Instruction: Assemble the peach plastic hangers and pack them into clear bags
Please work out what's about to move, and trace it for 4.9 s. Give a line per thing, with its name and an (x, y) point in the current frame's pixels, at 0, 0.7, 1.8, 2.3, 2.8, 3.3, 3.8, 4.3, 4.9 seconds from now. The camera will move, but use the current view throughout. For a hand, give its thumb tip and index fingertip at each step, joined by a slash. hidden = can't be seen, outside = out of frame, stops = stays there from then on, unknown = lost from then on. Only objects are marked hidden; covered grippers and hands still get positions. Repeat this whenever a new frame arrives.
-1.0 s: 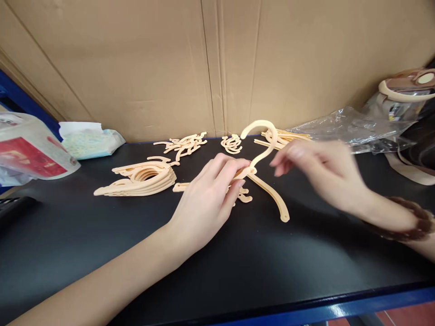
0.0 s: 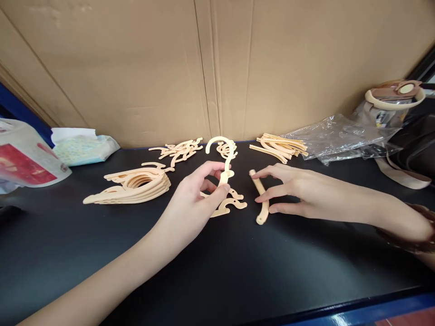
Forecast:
peach hanger hook with attached arm: (225, 177) (232, 185) (246, 211) (243, 208) (236, 186) (262, 142) (289, 159) (301, 171) (293, 171)
peach curved hanger arm: (263, 196) (264, 189) (264, 208) (267, 208) (258, 197) (279, 162) (338, 186) hidden hidden
left hand: (231, 183)/(229, 172) (240, 183)/(247, 187) (253, 217)/(256, 214) (252, 213)/(249, 209) (247, 194)/(244, 192) (212, 171)/(211, 168) (239, 193)/(234, 191) (230, 174)/(232, 172) (218, 193)/(230, 185)
right hand: (273, 204)/(259, 208) (264, 195)/(259, 194) (267, 212)/(260, 210) (267, 217)/(262, 216) (253, 200)/(257, 202) (273, 160)/(279, 148) (263, 196)/(246, 184) (266, 184)/(254, 178) (266, 183)/(258, 179)

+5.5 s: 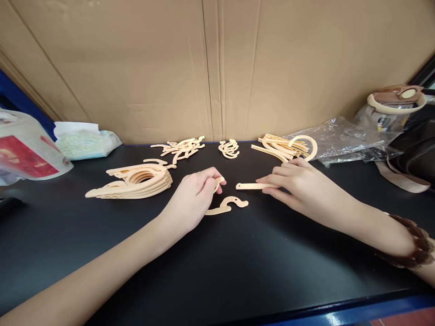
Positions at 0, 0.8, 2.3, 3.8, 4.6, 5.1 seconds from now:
peach hanger hook with attached arm: (294, 177) (291, 179) (283, 186) (287, 182) (284, 186) (282, 188)
peach hanger end clip: (216, 183) (219, 191) (221, 196) (224, 203) (221, 201) (218, 194)
left hand: (213, 178)/(223, 190) (234, 195)/(212, 202) (243, 201)/(211, 209) (241, 203)/(210, 211) (244, 200)/(210, 205) (240, 196)/(207, 200)
right hand: (265, 188)/(258, 186) (264, 191)/(256, 188) (265, 198)/(251, 191) (260, 199)/(257, 194) (262, 199)/(254, 196) (260, 199)/(258, 197)

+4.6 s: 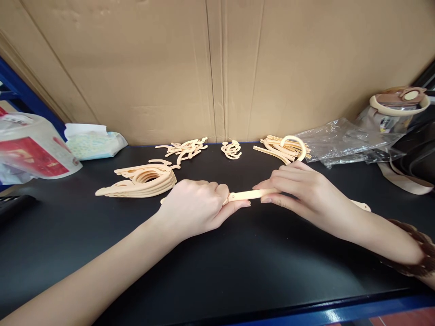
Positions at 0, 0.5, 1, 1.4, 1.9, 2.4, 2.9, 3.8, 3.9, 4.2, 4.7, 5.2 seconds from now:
peach hanger hook with attached arm: (285, 186) (283, 188) (294, 154) (283, 159) (275, 172) (271, 170) (248, 207) (196, 166) (196, 167) (183, 164) (194, 170) (194, 186)
peach curved hanger arm: (350, 203) hidden hidden hidden (291, 175) (292, 179) (273, 178) (234, 176) (234, 175) (226, 160) (239, 177) (235, 189)
peach hanger end clip: (224, 199) (222, 193) (204, 167) (208, 161) (232, 174) (218, 157) (209, 168) (153, 118) (152, 120) (132, 112) (158, 120) (140, 124)
peach hanger end clip: (225, 206) (225, 206) (225, 206) (225, 206) (225, 206) (225, 206) (226, 206) (226, 206) (229, 201) (262, 187) (292, 183) (281, 174)
left hand: (247, 199)/(214, 203) (243, 195)/(211, 199) (211, 168)/(209, 173) (205, 159)/(213, 163) (236, 192)/(235, 177) (219, 162)/(221, 138) (265, 207)/(277, 199) (227, 160)/(204, 172) (227, 159)/(204, 171) (219, 154)/(188, 169) (228, 167)/(194, 177) (250, 191)/(237, 187)
right hand: (264, 198)/(256, 195) (263, 198)/(260, 196) (292, 155)/(281, 154) (285, 161)/(277, 155) (275, 174)/(266, 167) (271, 185)/(261, 170) (261, 219)/(265, 219) (250, 205)/(246, 206) (253, 199)/(251, 201) (273, 161)/(270, 170) (275, 155)/(272, 169) (263, 180)/(264, 185)

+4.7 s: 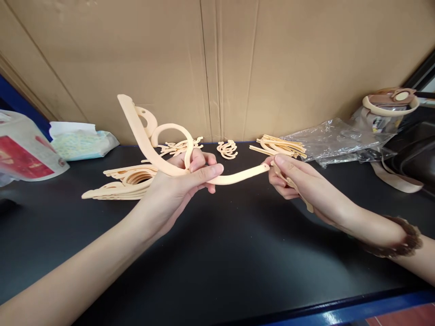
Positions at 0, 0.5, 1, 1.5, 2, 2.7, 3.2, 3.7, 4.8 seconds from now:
peach hanger hook with attached arm: (187, 171) (187, 188) (173, 203) (171, 204) (169, 201) (171, 200) (172, 207) (172, 209) (176, 206)
peach curved hanger arm: (235, 177) (231, 191) (224, 203) (222, 199) (220, 196) (221, 197) (224, 202) (224, 207) (226, 200)
peach hanger end clip: (146, 118) (126, 122) (69, 278) (69, 275) (71, 272) (79, 261) (77, 267) (73, 274) (85, 260)
peach hanger end clip: (289, 184) (278, 175) (277, 186) (284, 191) (265, 179) (271, 180) (272, 184) (273, 189) (279, 184)
left hand: (223, 167)/(187, 179) (246, 193)/(233, 188) (253, 196)/(247, 209) (248, 190)/(243, 212) (246, 188)/(240, 209) (245, 189)/(241, 209) (250, 195)/(246, 216) (253, 199)/(248, 221) (253, 197)/(246, 216)
right hand: (271, 155)/(268, 169) (259, 181)/(261, 185) (260, 190)/(258, 189) (269, 167)/(267, 184) (262, 183)/(266, 195) (260, 189)/(269, 186) (260, 193)/(282, 189) (262, 195)/(286, 197) (267, 194)/(264, 187)

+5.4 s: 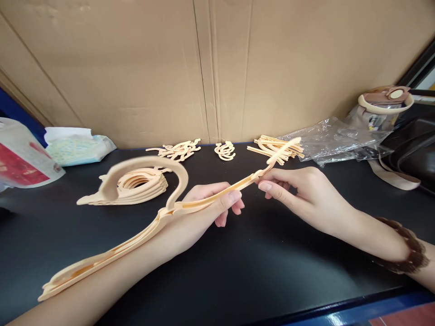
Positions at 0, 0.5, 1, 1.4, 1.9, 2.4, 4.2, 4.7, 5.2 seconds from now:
peach hanger hook with attached arm: (168, 208) (176, 203) (241, 174) (256, 224) (257, 194) (260, 182) (136, 172) stops
peach curved hanger arm: (217, 197) (218, 205) (271, 167) (270, 193) (244, 160) (239, 162) hidden hidden hidden
peach hanger end clip: (73, 272) (91, 252) (178, 186) (216, 196) (214, 174) (219, 189) hidden hidden hidden
peach hanger end clip: (277, 156) (245, 192) (280, 145) (259, 173) (226, 156) (222, 167) hidden hidden hidden
left hand: (244, 189)/(240, 213) (251, 200)/(246, 225) (239, 184)/(238, 180) (251, 199)/(250, 207) (242, 186)/(236, 184) (239, 201)/(212, 139) (139, 183)/(145, 167) (135, 182)/(147, 170) (128, 192)/(147, 168)
right hand: (258, 184)/(261, 195) (255, 199)/(254, 197) (289, 138)/(281, 150) (270, 168)/(263, 169) (257, 197)/(247, 169) (260, 180)/(244, 172) (249, 209)/(241, 211) stops

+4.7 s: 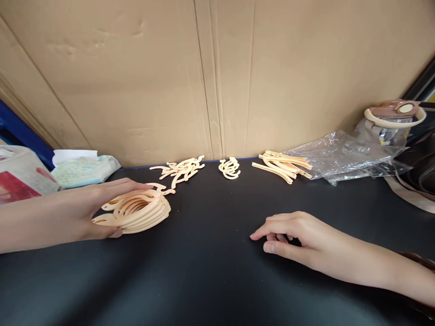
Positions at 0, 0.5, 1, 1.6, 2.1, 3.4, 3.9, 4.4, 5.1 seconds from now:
peach hanger hook: hidden hidden hidden hidden hidden (230, 167) (227, 168) (245, 216) (240, 231)
peach curved hanger arm: (273, 169) (273, 169) (273, 169) (273, 169) (273, 169) (273, 169) (273, 169) (273, 169) (270, 185)
left hand: (138, 209)/(151, 194) (131, 221)/(152, 192) (129, 219)/(153, 194) (186, 167)/(173, 177) (183, 179)/(185, 174) (198, 167)/(189, 169) (196, 170)/(194, 167) (216, 175)/(218, 162) (242, 248)/(245, 219)
right hand: (261, 246)/(250, 245) (261, 246)/(250, 244) (263, 248)/(250, 244) (266, 249)/(252, 246) (269, 253)/(251, 244) (236, 172)/(237, 172) (231, 171)/(235, 174) (270, 208)/(263, 206) (280, 191)/(276, 195)

